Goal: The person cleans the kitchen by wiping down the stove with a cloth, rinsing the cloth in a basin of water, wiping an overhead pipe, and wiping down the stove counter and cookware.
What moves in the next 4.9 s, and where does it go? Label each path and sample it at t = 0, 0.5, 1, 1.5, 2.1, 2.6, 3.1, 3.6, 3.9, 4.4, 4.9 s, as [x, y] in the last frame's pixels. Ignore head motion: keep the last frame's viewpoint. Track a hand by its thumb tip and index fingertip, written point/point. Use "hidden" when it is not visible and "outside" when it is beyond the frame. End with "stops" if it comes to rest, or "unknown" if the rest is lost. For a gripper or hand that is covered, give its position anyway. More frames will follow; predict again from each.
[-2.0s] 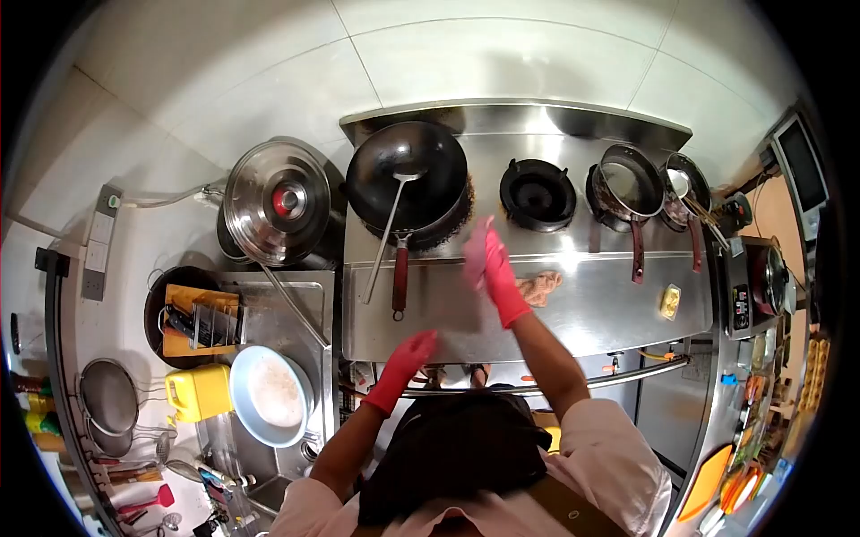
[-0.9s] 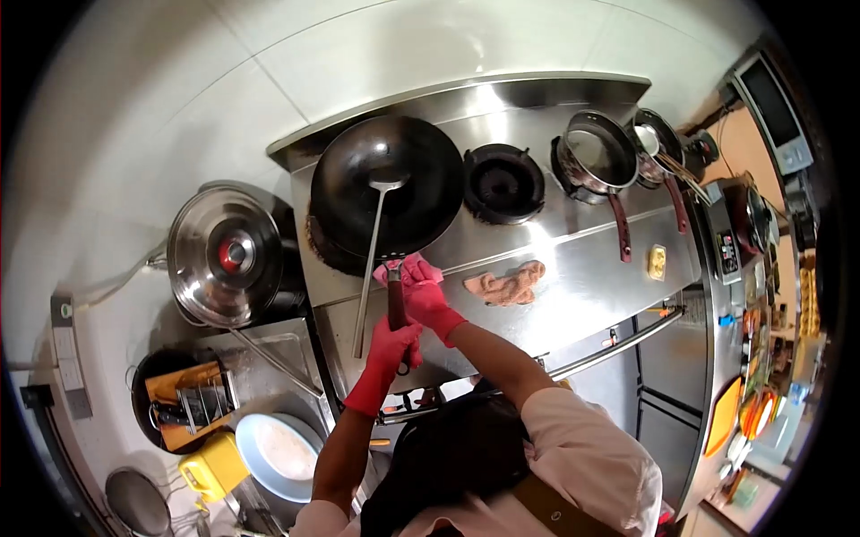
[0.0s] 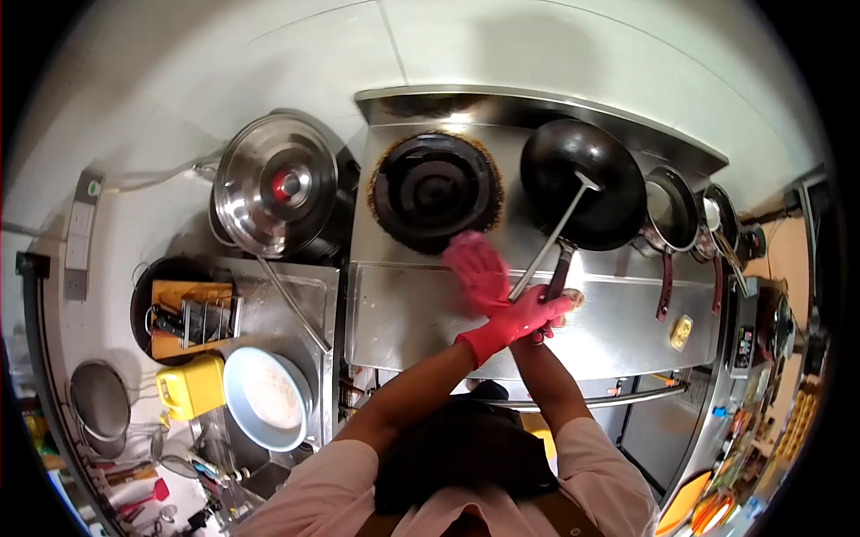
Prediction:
pink cleaning cloth: [469, 255] [438, 270] [489, 104] [439, 119] [367, 106] [468, 114] [391, 126] [349, 173] [370, 259] [399, 257] [435, 268]
left hand: [569, 301]/[560, 305] [330, 271]/[326, 262] [329, 259]/[321, 246] stops
right hand: [482, 259]/[467, 243] [461, 251]/[462, 239] [496, 91]/[504, 94] [440, 114]/[461, 114] [358, 104]/[364, 98] [472, 94]/[473, 95] [380, 123]/[395, 126] [352, 176]/[354, 176] [370, 263]/[365, 258] [402, 265]/[395, 250] [435, 260]/[439, 253]

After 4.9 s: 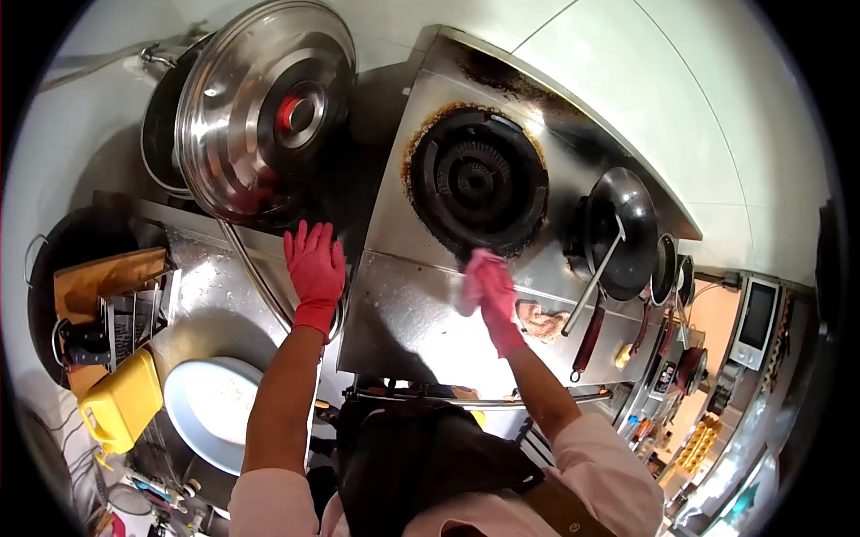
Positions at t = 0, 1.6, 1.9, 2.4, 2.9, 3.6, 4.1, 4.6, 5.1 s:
pink cleaning cloth: [476, 281] [401, 253] [470, 122] [437, 70] [516, 111] [552, 134] [573, 134] [549, 126] [466, 69]
right hand: [480, 273]/[481, 263] [409, 262]/[407, 245] [493, 111]/[497, 101] [436, 81]/[428, 73] [505, 108]/[517, 113] [559, 130]/[567, 130] [573, 132]/[586, 138] [565, 137]/[576, 137] [476, 75]/[478, 78]

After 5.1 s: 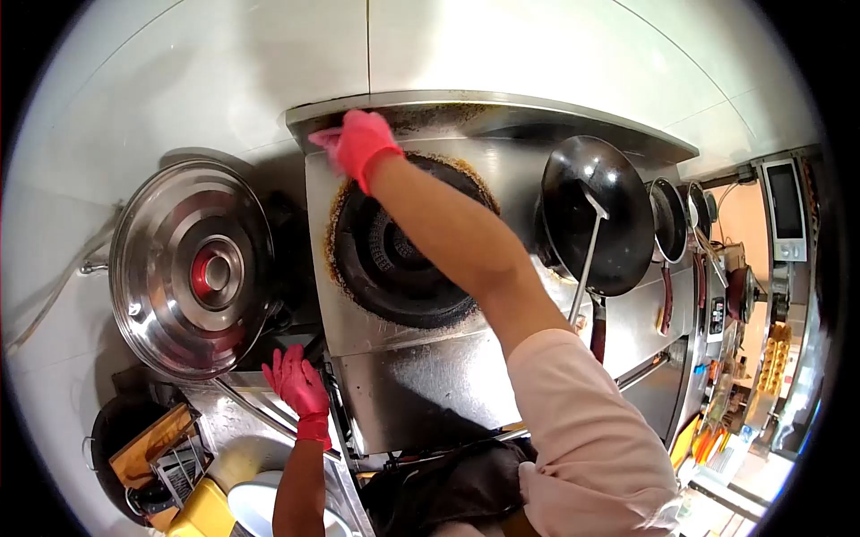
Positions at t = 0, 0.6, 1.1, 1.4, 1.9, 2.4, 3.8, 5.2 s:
pink cleaning cloth: [329, 142] [385, 117] [476, 124] [417, 127] [320, 168] [401, 335] [523, 386] [455, 394]
crumpled beige rag: [546, 341] [546, 341] [546, 341] [546, 341] [546, 341] [546, 341] [546, 341] [578, 374]
left hand: [305, 362]/[299, 348] [304, 362]/[297, 349] [302, 364]/[294, 350] [299, 364]/[292, 351] [299, 363]/[292, 351] [302, 367]/[293, 356] [388, 405]/[382, 390] [581, 406]/[580, 385]
right hand: [341, 144]/[348, 142] [376, 90]/[369, 99] [521, 90]/[507, 101] [404, 116]/[411, 123] [295, 196]/[298, 193] [397, 361]/[389, 351] [526, 383]/[536, 370] [460, 402]/[448, 389]

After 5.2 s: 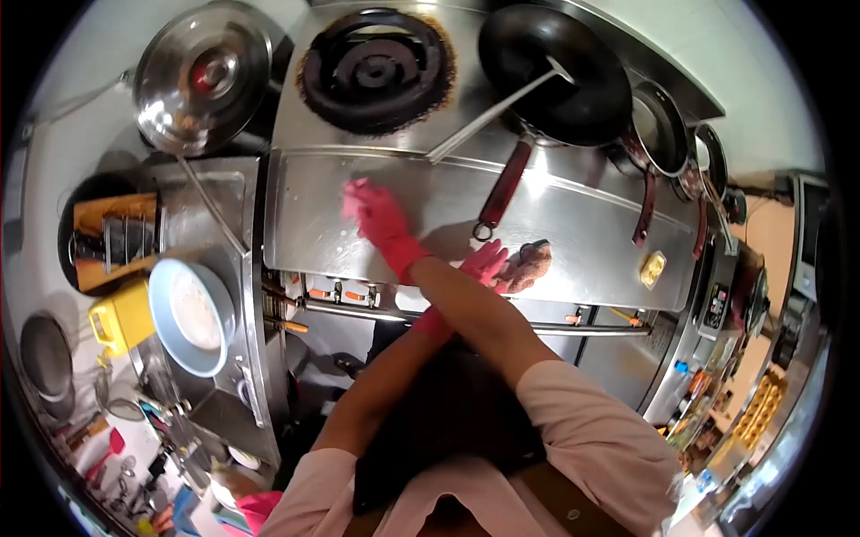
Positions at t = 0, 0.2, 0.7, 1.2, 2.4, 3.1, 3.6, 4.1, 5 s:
pink cleaning cloth: [357, 199] [435, 221] [310, 239] [363, 192] [328, 191] [322, 175] [280, 213] [282, 171] [293, 247]
left hand: [505, 283]/[507, 251] [421, 307]/[426, 301] [301, 304]/[304, 297] [314, 315]/[317, 307] [313, 346]/[312, 339] [331, 360]/[331, 353] [328, 361]/[329, 354] [333, 367]/[333, 359] [342, 373]/[342, 365]
right hand: [362, 211]/[352, 190] [435, 213]/[440, 193] [304, 241]/[305, 229] [361, 172]/[364, 168] [310, 176]/[308, 167] [311, 168]/[311, 160] [275, 213]/[273, 211] [279, 187]/[282, 183] [295, 264]/[292, 253]

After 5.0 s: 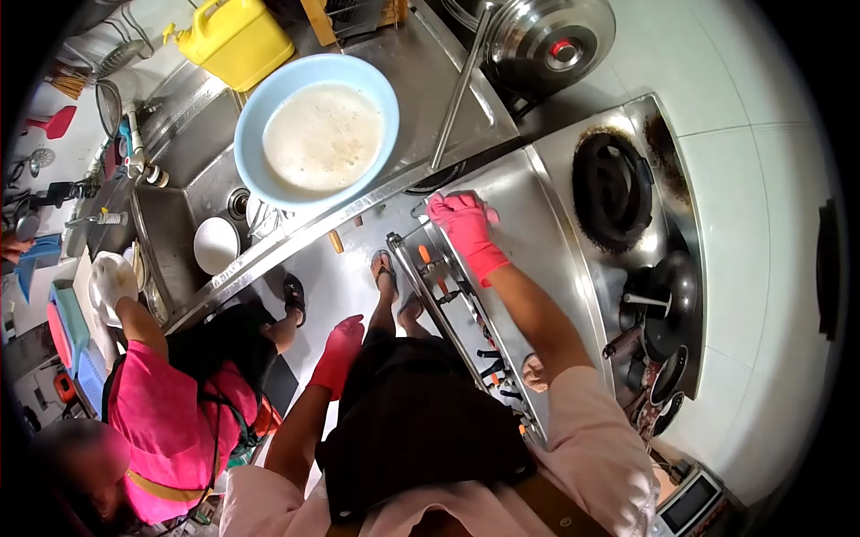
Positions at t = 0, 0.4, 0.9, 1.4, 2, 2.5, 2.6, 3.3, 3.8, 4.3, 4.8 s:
pink cleaning cloth: [457, 208] [455, 204] [499, 254] [506, 277] [487, 282] [521, 214] [520, 259] [531, 301] [483, 326] [517, 337] [477, 314]
left hand: [359, 325]/[361, 317] [358, 328]/[357, 320] [356, 323]/[357, 315] [363, 324]/[364, 316] [360, 330]/[360, 320] [390, 330]/[391, 320] [391, 333]/[392, 323] [471, 316]/[475, 302] [469, 320]/[482, 308] [465, 321]/[476, 310] [461, 314]/[473, 305]
right hand: [441, 218]/[449, 210] [436, 210]/[437, 204] [489, 262]/[490, 259] [505, 273]/[502, 268] [474, 298]/[477, 288] [520, 217]/[524, 213] [517, 260]/[515, 258] [539, 295]/[542, 284] [489, 336]/[486, 325] [520, 330]/[523, 315] [479, 320]/[474, 303]

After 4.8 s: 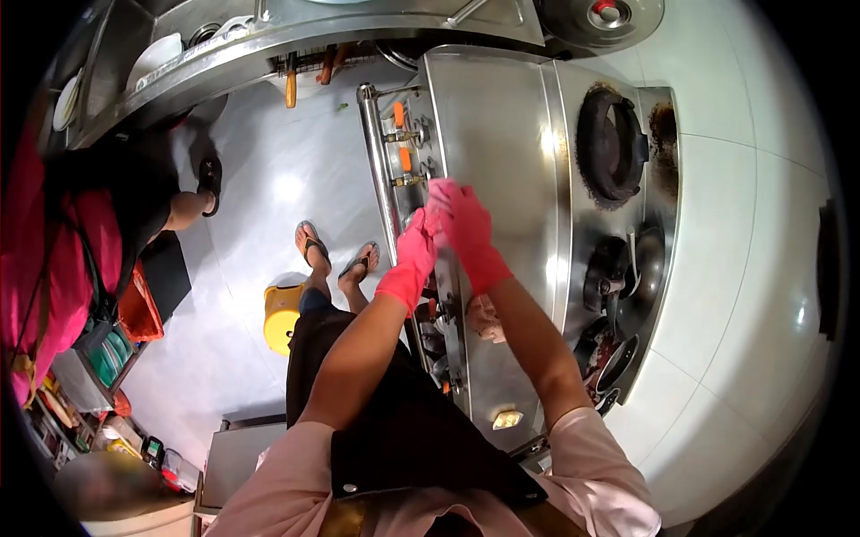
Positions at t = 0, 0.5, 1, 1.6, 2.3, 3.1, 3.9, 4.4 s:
pink cleaning cloth: [443, 204] [447, 175] [480, 276] [436, 51] outside outside outside outside
left hand: [416, 209]/[434, 201] [416, 208]/[433, 203] [391, 226]/[411, 222] [237, 36]/[272, 32] outside outside outside outside
right hand: [443, 214]/[444, 188] [450, 185]/[440, 170] [473, 262]/[459, 251] [468, 21]/[434, 8] outside outside outside outside

